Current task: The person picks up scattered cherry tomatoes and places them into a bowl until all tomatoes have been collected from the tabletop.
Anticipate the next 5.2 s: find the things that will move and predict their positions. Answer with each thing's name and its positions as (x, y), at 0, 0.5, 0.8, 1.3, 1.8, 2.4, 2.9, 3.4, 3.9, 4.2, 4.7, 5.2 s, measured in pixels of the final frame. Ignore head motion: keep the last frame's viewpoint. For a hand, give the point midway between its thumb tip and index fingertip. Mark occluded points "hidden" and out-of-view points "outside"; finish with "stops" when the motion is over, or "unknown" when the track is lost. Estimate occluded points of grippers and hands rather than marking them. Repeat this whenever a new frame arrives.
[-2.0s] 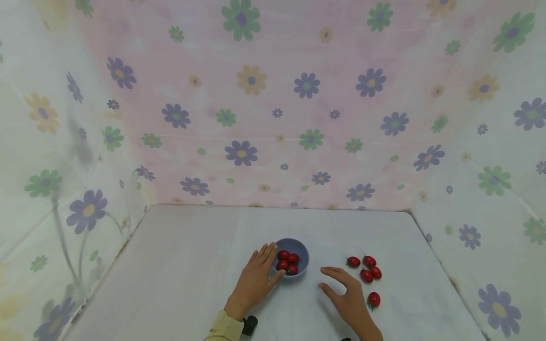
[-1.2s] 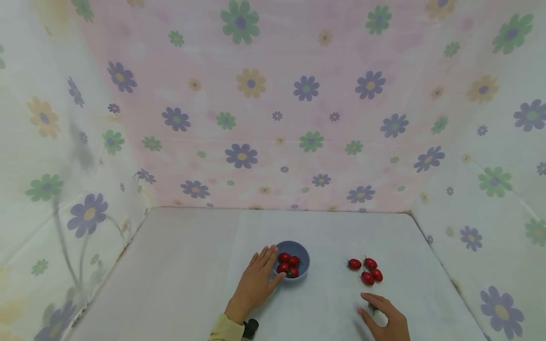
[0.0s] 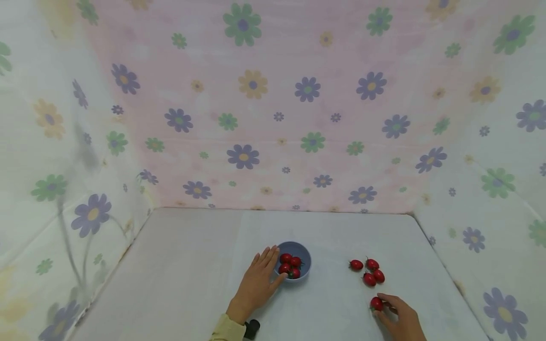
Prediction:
red cherry tomato: (377, 303) (375, 302) (374, 303) (372, 304) (367, 299) (348, 291) (333, 280) (319, 272) (312, 268) (309, 266) (305, 264) (304, 263)
right hand: (369, 304) (366, 304) (366, 305) (364, 305) (360, 302) (340, 291) (326, 280) (314, 274) (306, 269) (302, 267) (299, 265) (298, 263)

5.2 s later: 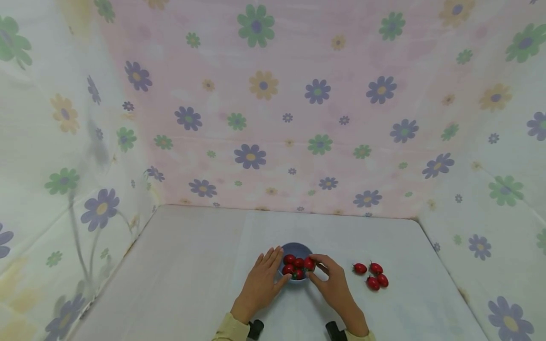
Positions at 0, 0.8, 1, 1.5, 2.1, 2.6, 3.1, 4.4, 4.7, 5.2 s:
right hand: (302, 265) (302, 267) (303, 268) (309, 270) (329, 266) (349, 264) (356, 268) (351, 270) (349, 268) (342, 266)

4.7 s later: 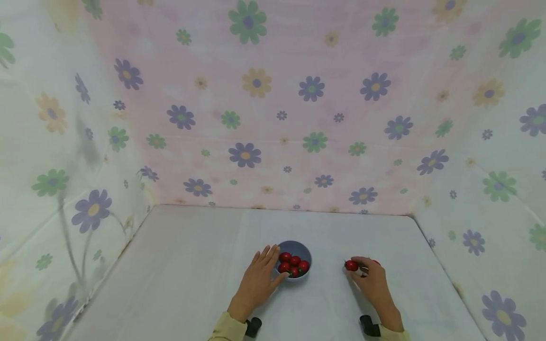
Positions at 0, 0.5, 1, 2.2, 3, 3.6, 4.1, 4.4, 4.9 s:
red cherry tomato: (352, 265) (345, 264) (336, 263) (319, 257) (304, 255) (298, 255) (291, 249) stops
right hand: (345, 265) (338, 264) (330, 264) (313, 258) (297, 256) (291, 256) (291, 257) (291, 257) (297, 262)

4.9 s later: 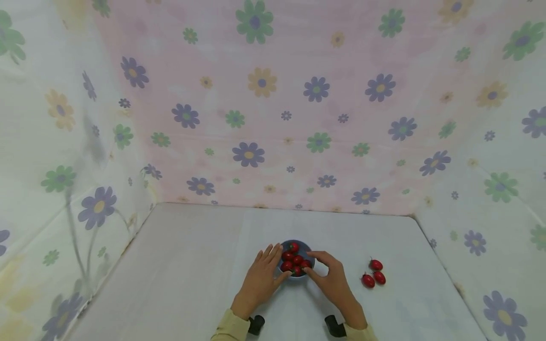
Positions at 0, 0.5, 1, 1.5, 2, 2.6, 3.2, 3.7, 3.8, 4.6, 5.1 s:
red cherry tomato: (368, 280) (368, 280) (368, 280) (368, 280) (368, 280) (366, 279) (363, 278) (361, 276) (360, 275) (348, 267) (340, 265)
right hand: (300, 261) (312, 272) (329, 280) (345, 281) (358, 281) (359, 281) (356, 280) (354, 277) (352, 276) (340, 267) (333, 264)

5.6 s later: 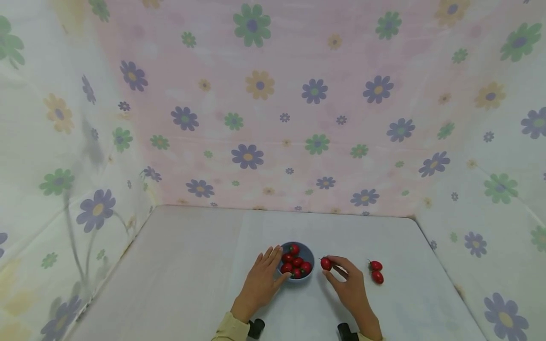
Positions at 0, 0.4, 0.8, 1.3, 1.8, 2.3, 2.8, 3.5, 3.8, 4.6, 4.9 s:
red cherry tomato: (326, 263) (318, 263) (311, 260) (307, 258) (300, 256) (290, 261) stops
right hand: (319, 264) (311, 263) (306, 260) (300, 258) (294, 256) (290, 257) (292, 257) (318, 270) (330, 272) (375, 279) (380, 285)

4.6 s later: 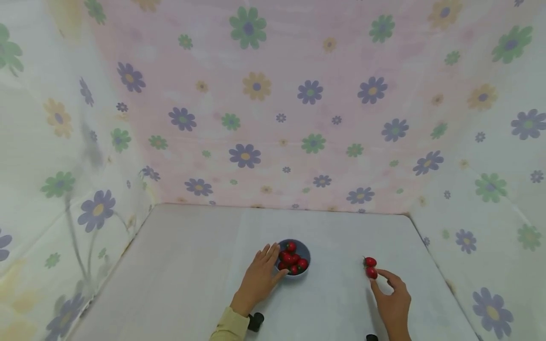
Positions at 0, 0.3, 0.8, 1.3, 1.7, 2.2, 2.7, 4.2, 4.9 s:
red cherry tomato: (371, 273) (371, 273) (371, 273) (368, 270) (366, 270) (364, 271) (360, 269) (328, 260) (313, 254)
right hand: (369, 275) (374, 280) (368, 281) (365, 276) (361, 271) (356, 272) (354, 270) (322, 261) (306, 254)

